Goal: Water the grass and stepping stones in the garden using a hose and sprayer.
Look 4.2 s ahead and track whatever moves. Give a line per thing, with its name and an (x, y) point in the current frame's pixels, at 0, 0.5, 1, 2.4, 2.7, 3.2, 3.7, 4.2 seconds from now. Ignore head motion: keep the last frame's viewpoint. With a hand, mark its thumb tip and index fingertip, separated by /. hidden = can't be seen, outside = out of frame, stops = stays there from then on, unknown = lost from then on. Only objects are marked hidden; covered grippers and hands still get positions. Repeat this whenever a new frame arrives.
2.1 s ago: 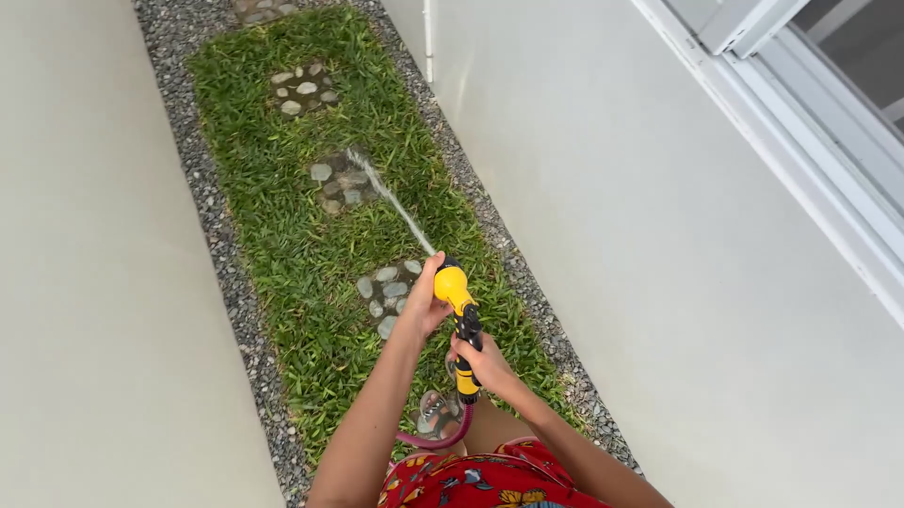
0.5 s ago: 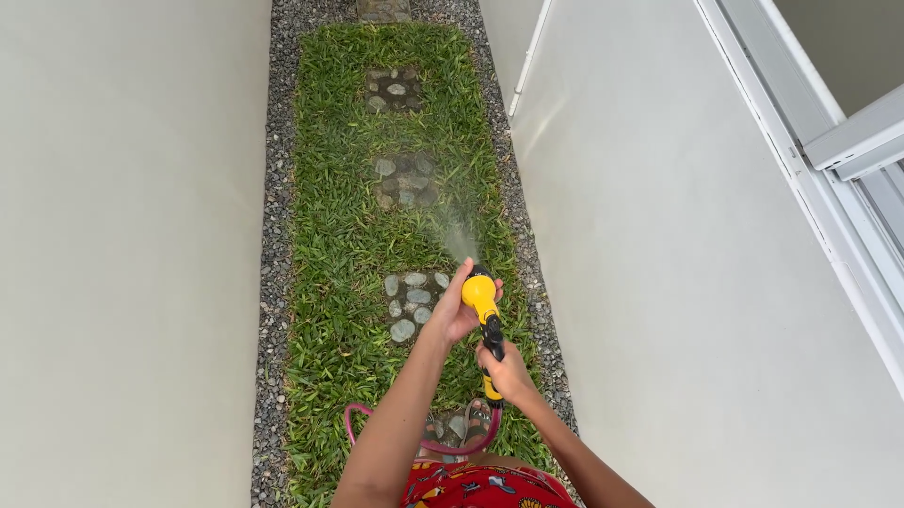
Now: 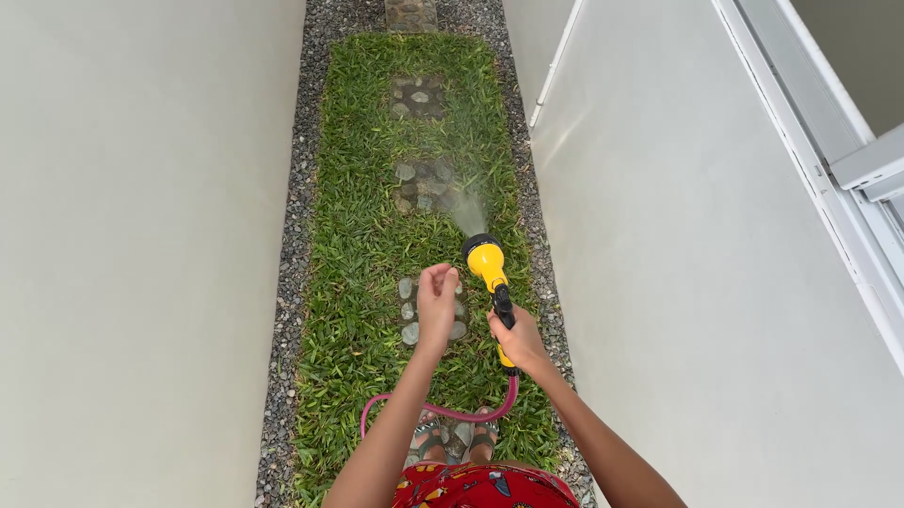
yellow and black spray nozzle: (499, 292) (490, 291) (487, 279) (499, 270) (498, 282) (505, 288) (513, 320) (527, 348)
pink garden hose: (438, 411) (436, 428) (431, 422) (402, 383) (393, 411) (409, 409) (399, 446) (416, 474)
left hand: (453, 273)/(457, 270) (496, 305)/(483, 279) (499, 296)/(480, 266) (492, 322)/(459, 285) (504, 335)/(490, 309) (505, 341)/(492, 317) (500, 368)/(492, 358) (519, 401)/(513, 394)
right hand: (490, 316)/(492, 322) (485, 316)/(487, 325) (482, 306)/(480, 307) (481, 294)/(482, 301) (476, 300)/(481, 320) (501, 322)/(497, 322) (555, 365)/(534, 360) (561, 396)/(539, 391)

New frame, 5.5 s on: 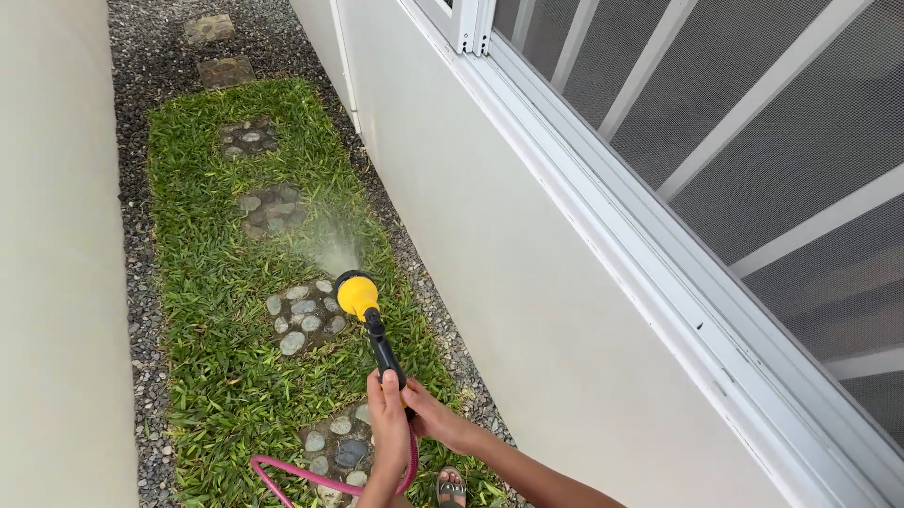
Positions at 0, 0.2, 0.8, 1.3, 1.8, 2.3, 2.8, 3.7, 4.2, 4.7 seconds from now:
yellow and black spray nozzle: (373, 323) (373, 327) (354, 334) (337, 341) (284, 367) (298, 377) (321, 342) (308, 345) stops
pink garden hose: (325, 481) (331, 479) (290, 484) outside outside outside outside outside stops
left hand: (386, 374)/(399, 376) (390, 377)/(398, 374) (363, 389)/(359, 377) (351, 395)/(348, 380) (307, 416)/(311, 403) (315, 425)/(314, 412) (272, 426)/(270, 410) (234, 455)/(245, 437) stops
right hand: (406, 390)/(394, 385) (416, 383)/(392, 392) (390, 391)/(364, 402) (370, 394)/(352, 416) (331, 407)/(330, 438) (336, 419)/(329, 445) (353, 388)/(346, 419) (341, 386)/(336, 421) stops

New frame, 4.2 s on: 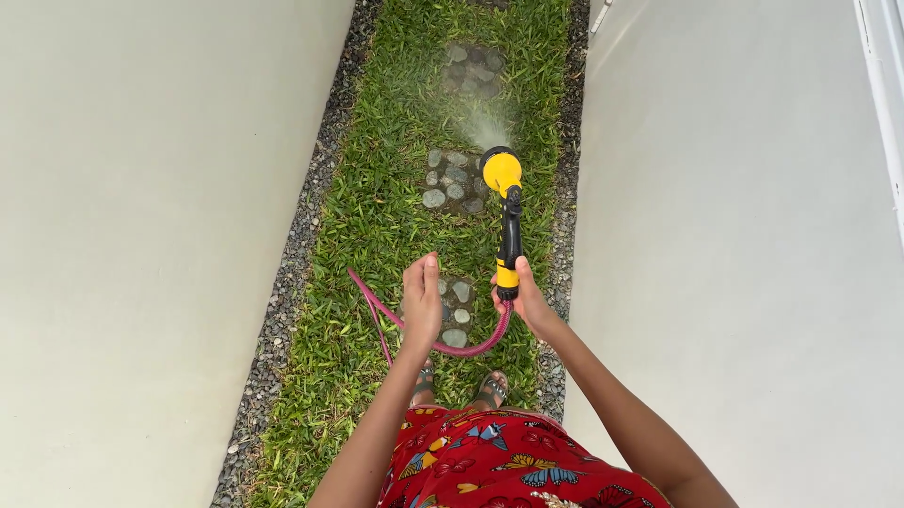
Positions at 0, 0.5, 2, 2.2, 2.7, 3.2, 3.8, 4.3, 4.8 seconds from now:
yellow and black spray nozzle: (511, 209) (512, 211) (564, 183) (556, 189) (560, 190) (558, 185) (549, 174) (545, 184) (533, 197)
pink garden hose: (441, 349) (443, 345) (459, 306) (465, 310) (465, 319) (464, 312) (465, 308) (462, 315) (453, 329)
left hand: (428, 262)/(432, 255) (432, 258)/(438, 253) (445, 257)/(454, 256) (452, 254)/(461, 254) (454, 257)/(464, 256) (451, 257)/(461, 256) (449, 261)/(459, 259) (448, 259)/(458, 260) (443, 261)/(451, 261)
right hand: (522, 258)/(495, 282) (526, 257)/(498, 282) (567, 236)/(528, 251) (562, 241)/(527, 257) (568, 239)/(530, 259) (561, 236)/(527, 253) (555, 229)/(523, 247) (553, 235)/(522, 255) (541, 250)/(513, 270)

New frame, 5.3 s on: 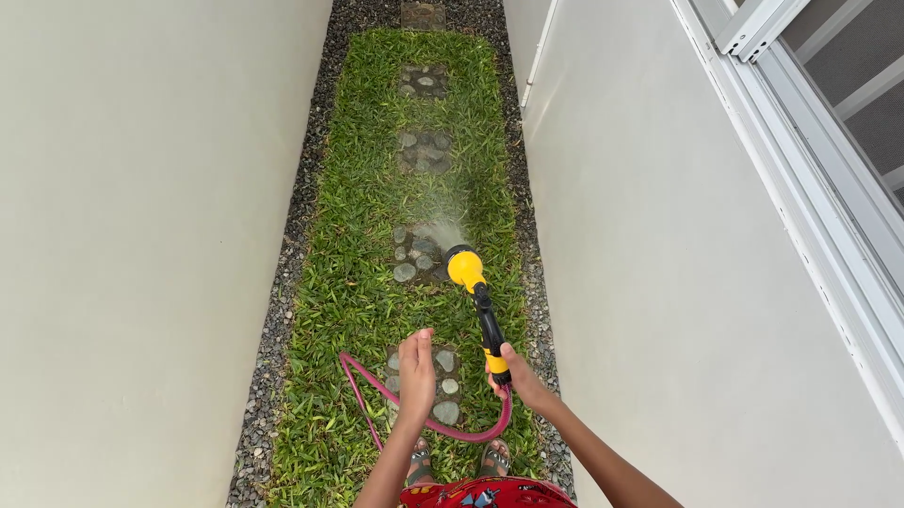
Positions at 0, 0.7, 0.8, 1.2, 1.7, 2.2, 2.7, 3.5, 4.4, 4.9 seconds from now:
yellow and black spray nozzle: (482, 301) (448, 326) (458, 325) (507, 321) (536, 313) (539, 308) (551, 296) (523, 272) (518, 304) (510, 299)
pink garden hose: (434, 426) (427, 448) (428, 449) (437, 445) (448, 430) (451, 426) (455, 408) (408, 383) (414, 411) (408, 418)
left hand: (421, 334)/(430, 333) (423, 340)/(430, 340) (425, 342)/(431, 342) (433, 342)/(438, 342) (446, 339)/(450, 339) (448, 337)/(453, 337) (446, 333)/(453, 332) (449, 332)/(452, 325) (524, 351)/(509, 323) (515, 342)/(501, 320)
right hand: (508, 344)/(489, 368) (484, 366)/(475, 397) (490, 365)/(480, 393) (527, 363)/(507, 392) (547, 358)/(521, 379) (552, 351)/(526, 374) (560, 343)/(526, 358) (532, 323)/(502, 336) (529, 360)/(498, 364) (521, 354)/(490, 360)

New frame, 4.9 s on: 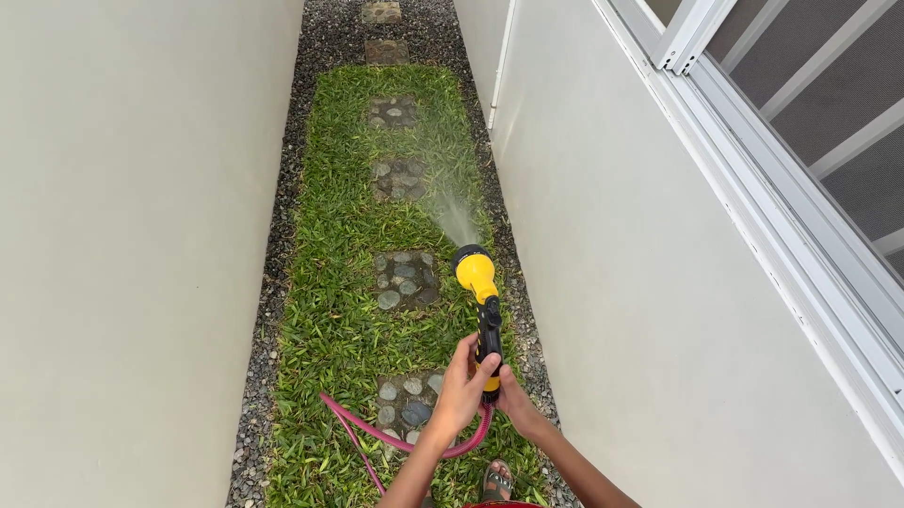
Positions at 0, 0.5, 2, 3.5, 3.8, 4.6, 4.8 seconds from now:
yellow and black spray nozzle: (489, 313) (500, 315) (471, 323) (465, 346) (464, 346) (475, 344) (500, 331)
pink garden hose: (398, 443) (402, 438) (391, 451) (389, 467) (393, 470) (391, 472) (401, 453)
left hand: (495, 354)/(482, 335) (503, 357)/(490, 336) (482, 365)/(468, 348) (455, 363)/(456, 357) (452, 362)/(453, 357) (445, 367)/(441, 366) (449, 366)/(447, 365)
right hand: (505, 366)/(476, 376) (515, 366)/(484, 368) (495, 369)/(471, 390) (496, 383)/(476, 413) (496, 383)/(477, 414) (504, 382)/(488, 413) (528, 369)/(507, 401)

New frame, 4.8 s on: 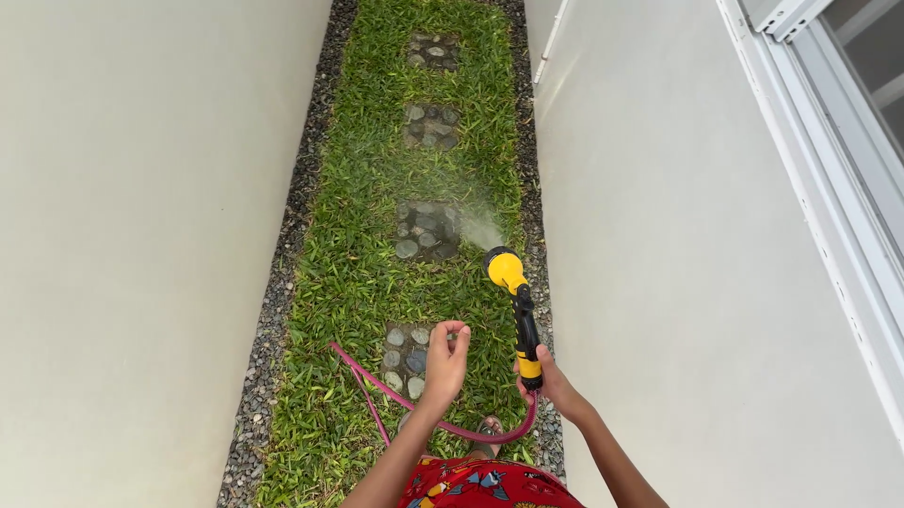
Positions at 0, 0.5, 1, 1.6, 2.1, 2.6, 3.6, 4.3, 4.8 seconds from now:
yellow and black spray nozzle: (521, 302) (534, 302) (533, 284) (555, 317) (581, 329) (577, 321) (572, 317) (559, 317) (560, 306)
pink garden hose: (407, 404) (416, 394) (415, 379) (434, 390) (445, 388) (448, 392) (457, 399) (444, 402) (447, 391)
left hand: (465, 329)/(462, 327) (477, 327)/(474, 326) (467, 327)/(467, 328) (531, 328)/(533, 331) (588, 361)/(575, 345) (594, 358)/(580, 351) (590, 356)/(575, 351) (577, 357)/(560, 354) (551, 343)/(543, 332)
right hand: (544, 344)/(517, 370) (555, 345)/(533, 372) (548, 332)/(518, 346) (573, 367)/(542, 382) (599, 380)/(562, 396) (587, 371)/(553, 390) (589, 368)/(556, 392) (579, 367)/(552, 390) (575, 357)/(541, 372)

